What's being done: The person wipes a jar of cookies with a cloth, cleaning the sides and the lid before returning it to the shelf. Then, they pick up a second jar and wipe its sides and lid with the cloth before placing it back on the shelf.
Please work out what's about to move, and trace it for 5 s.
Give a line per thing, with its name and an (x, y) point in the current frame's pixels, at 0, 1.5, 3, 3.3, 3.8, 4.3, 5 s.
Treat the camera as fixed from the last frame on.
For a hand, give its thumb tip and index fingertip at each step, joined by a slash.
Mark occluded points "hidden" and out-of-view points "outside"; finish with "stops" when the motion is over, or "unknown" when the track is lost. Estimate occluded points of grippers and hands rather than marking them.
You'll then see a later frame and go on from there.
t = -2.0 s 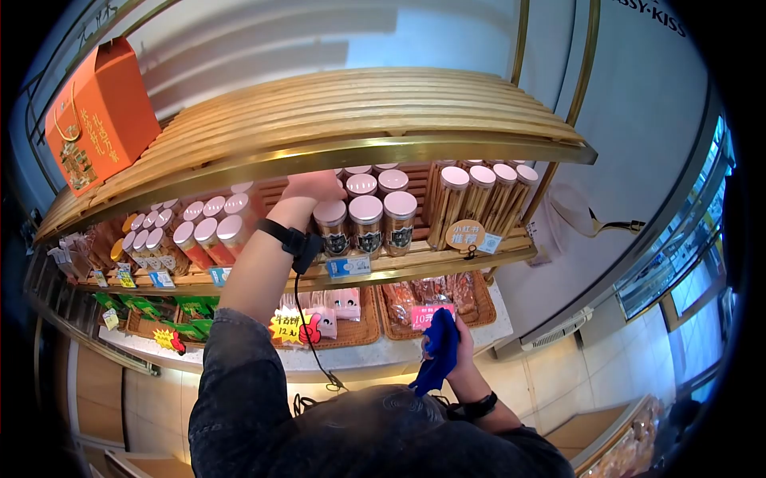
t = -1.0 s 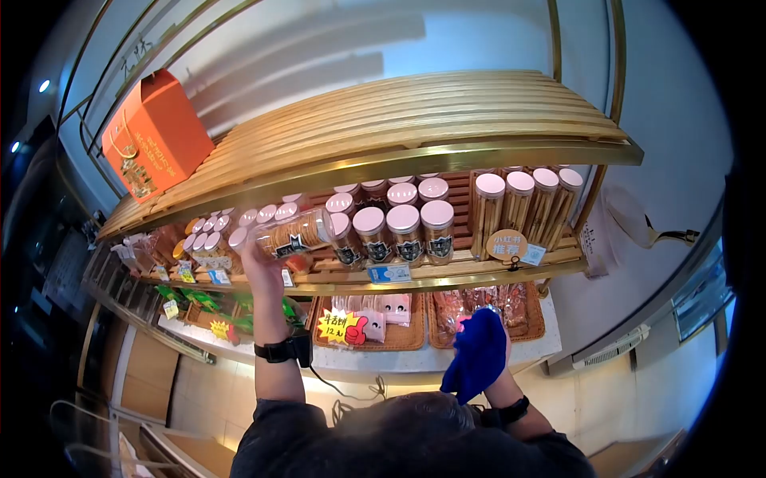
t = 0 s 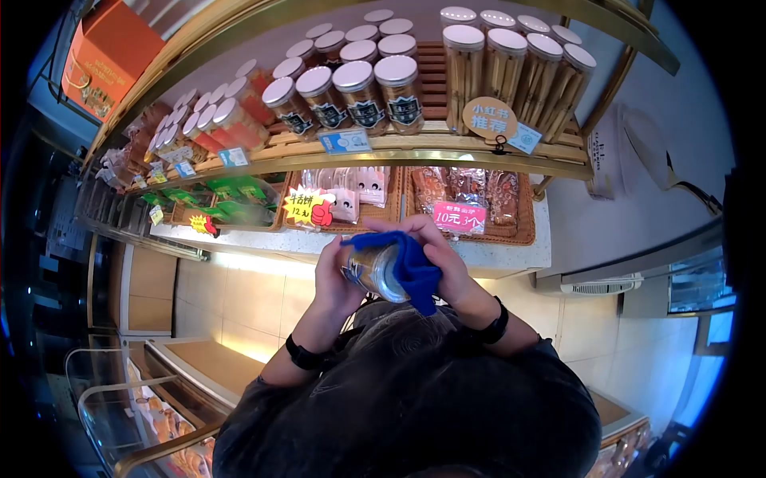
clear cookie jar with black label: (373, 268) (391, 282) (400, 233) (405, 227) (415, 242) (418, 261) (428, 254)
blue cloth: (410, 265) (458, 230) (427, 231) (440, 229) (463, 260) (456, 270) (503, 265)
left hand: (333, 233)/(371, 227) (378, 241)/(415, 213) (360, 215)/(388, 206) (352, 217)/(366, 204) (383, 247)/(367, 217) (373, 231)/(382, 215) (390, 259)/(387, 201)
right hand: (431, 239)/(394, 231) (530, 216)/(482, 205) (413, 258)/(431, 201) (426, 249)/(440, 213) (487, 195)/(469, 201) (437, 313)/(451, 253) (491, 288)/(506, 227)

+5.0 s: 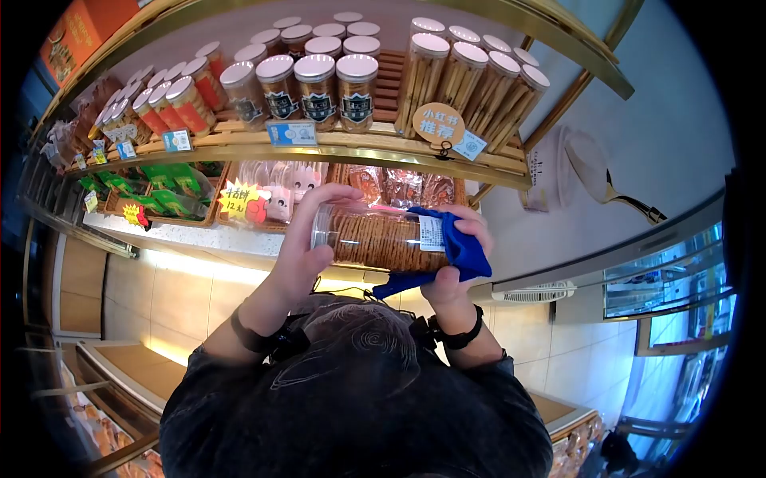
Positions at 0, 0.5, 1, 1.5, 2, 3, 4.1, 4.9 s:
clear cookie jar with black label: (381, 238) (446, 217) (454, 228) (401, 245) (363, 258) (233, 299) (156, 321) (183, 325)
blue cloth: (455, 251) (457, 252) (463, 262) (469, 269) (420, 279) (278, 327) (156, 359) (171, 360)
left hand: (342, 242)/(339, 185) (75, 396)/(97, 404) (63, 330)/(88, 359) (355, 218)/(374, 204) (344, 263)/(337, 212) (193, 262)/(219, 257) (141, 309)/(143, 287) (163, 294)/(176, 283)
right hand: (444, 272)/(457, 216) (498, 216)/(474, 197) (505, 227)/(484, 204) (445, 299)/(479, 252) (440, 267)/(434, 245) (327, 350)/(289, 255) (152, 366)/(160, 356) (173, 379)/(164, 361)

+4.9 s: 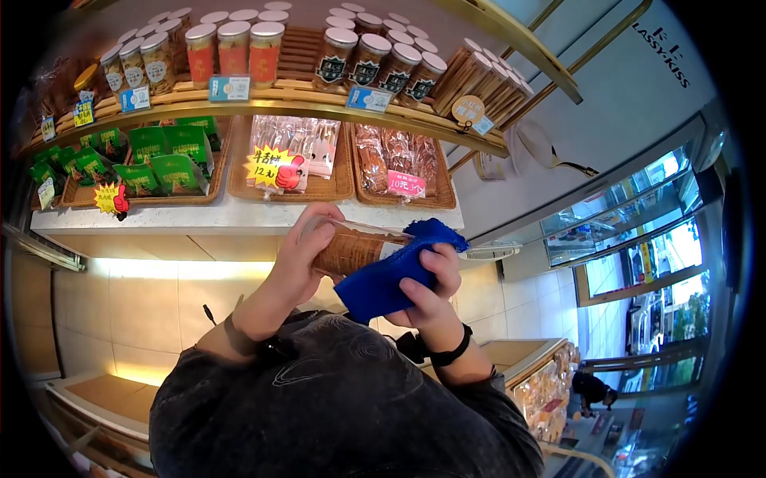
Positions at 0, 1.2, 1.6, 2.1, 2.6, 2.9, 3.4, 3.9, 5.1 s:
clear cookie jar with black label: (357, 252) (291, 274) (277, 279) (297, 266) (298, 276) (270, 298) (264, 300) (307, 268) (432, 175)
blue cloth: (393, 277) (338, 298) (332, 301) (343, 290) (340, 303) (350, 318) (307, 299) (333, 266) (444, 190)
left hand: (325, 221)/(336, 209) (306, 259)/(298, 233) (292, 268)/(289, 240) (308, 251)/(308, 223) (308, 262)/(306, 232) (258, 285)/(258, 248) (273, 315)/(256, 270) (313, 299)/(283, 267) (437, 204)/(415, 163)
right hand: (376, 313)/(392, 278) (320, 249)/(307, 250) (305, 250)/(292, 258) (323, 252)/(308, 241) (318, 271)/(307, 248) (318, 276)/(301, 268) (285, 259)/(297, 280) (337, 214)/(314, 234) (442, 172)/(429, 153)

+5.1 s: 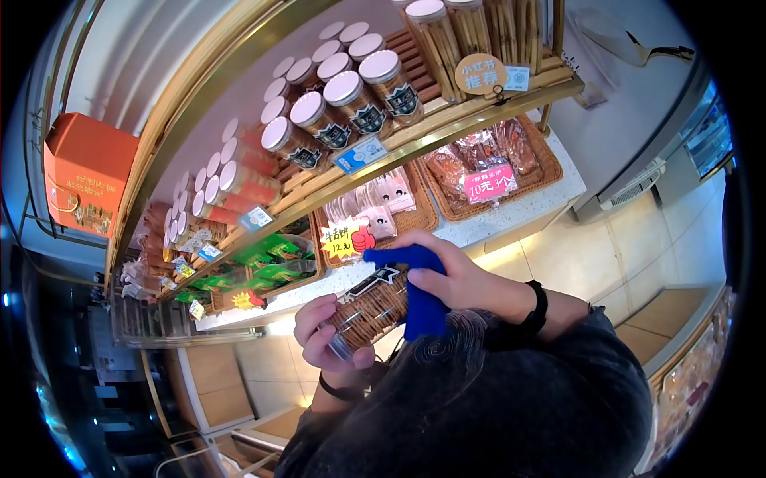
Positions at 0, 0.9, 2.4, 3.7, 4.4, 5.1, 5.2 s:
clear cookie jar with black label: (369, 310) (374, 258) (419, 251) (415, 288) (422, 301) (424, 270) (405, 268)
blue cloth: (421, 294) (427, 231) (454, 182) (442, 255) (442, 261) (406, 198) (424, 241)
left hand: (372, 351)/(325, 324) (373, 300)/(330, 219) (381, 242)/(421, 212) (371, 274)/(382, 236) (388, 274)/(394, 228) (371, 256)/(404, 223) (353, 249)/(381, 220)
right hand: (407, 274)/(391, 248) (429, 210)/(414, 193) (464, 137)/(424, 151) (461, 278)/(416, 282) (483, 288)/(431, 308) (438, 220)/(392, 201) (458, 270)/(412, 266)

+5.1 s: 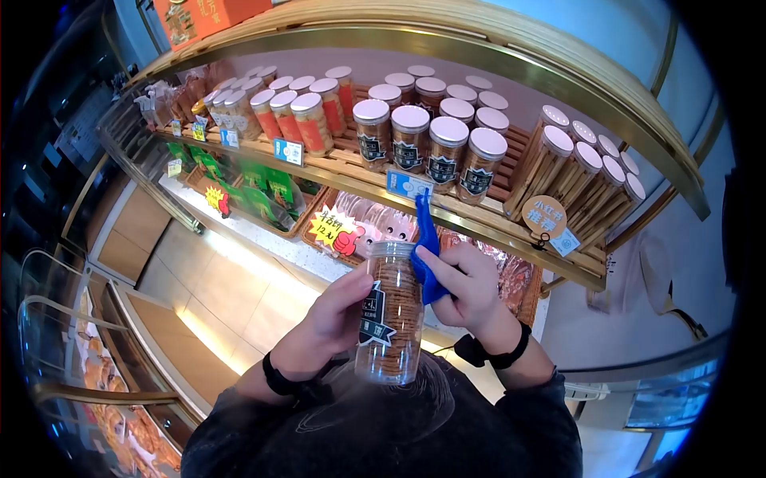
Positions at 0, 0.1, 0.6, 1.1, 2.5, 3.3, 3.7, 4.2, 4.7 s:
clear cookie jar with black label: (390, 313) (376, 299) (372, 296) (355, 284) (254, 280) (263, 306) (252, 294) (248, 288) (251, 307)
blue cloth: (426, 253) (408, 293) (391, 328) (382, 338) (260, 334) (256, 318) (246, 333) (245, 314) (239, 297)
left hand: (365, 269)/(407, 268) (355, 251)/(391, 250) (361, 251)/(389, 237) (329, 239)/(378, 245) (243, 258)/(264, 242) (245, 261)/(280, 266) (224, 254)/(262, 257) (220, 258)/(259, 254) (217, 268)/(261, 261)
right hand: (430, 288)/(417, 246) (410, 334)/(386, 303) (403, 350)/(367, 322) (384, 359)/(358, 327) (265, 366)/(240, 331) (262, 345)/(237, 315) (253, 357)/(222, 341) (252, 338)/(225, 324) (245, 320)/(220, 303)

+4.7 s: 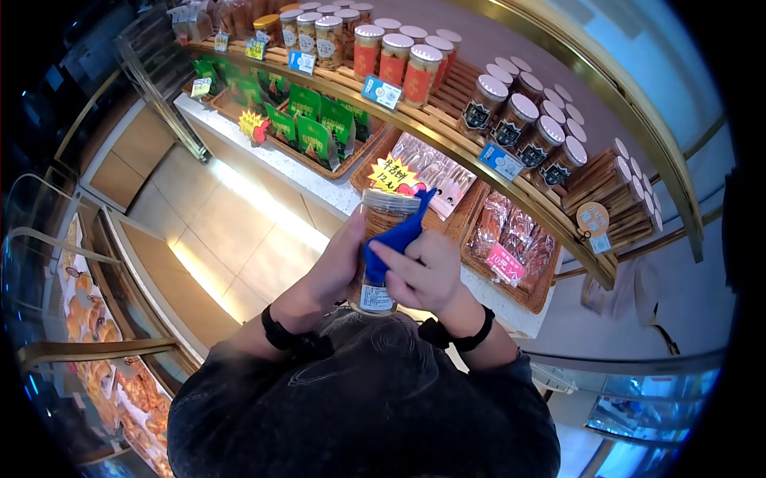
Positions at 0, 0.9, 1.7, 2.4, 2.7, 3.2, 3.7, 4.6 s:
clear cookie jar with black label: (383, 251) (374, 241) (343, 207) (399, 253) (402, 235) (389, 249) (401, 269) (414, 278)
blue cloth: (396, 239) (385, 269) (387, 221) (422, 204) (495, 227) (397, 243) (454, 244) (450, 267)
left hand: (349, 200)/(396, 202) (360, 189)/(399, 195) (275, 193)/(342, 138) (417, 269)/(418, 206) (411, 272)/(414, 204) (406, 276)/(404, 237) (405, 285)/(408, 235) (412, 305)/(420, 254)
right hand: (390, 266)/(374, 244) (382, 291)/(363, 269) (396, 266)/(381, 219) (428, 208)/(407, 205) (542, 235)/(503, 201) (388, 265)/(396, 215) (500, 198)/(464, 188) (466, 225)/(452, 219)

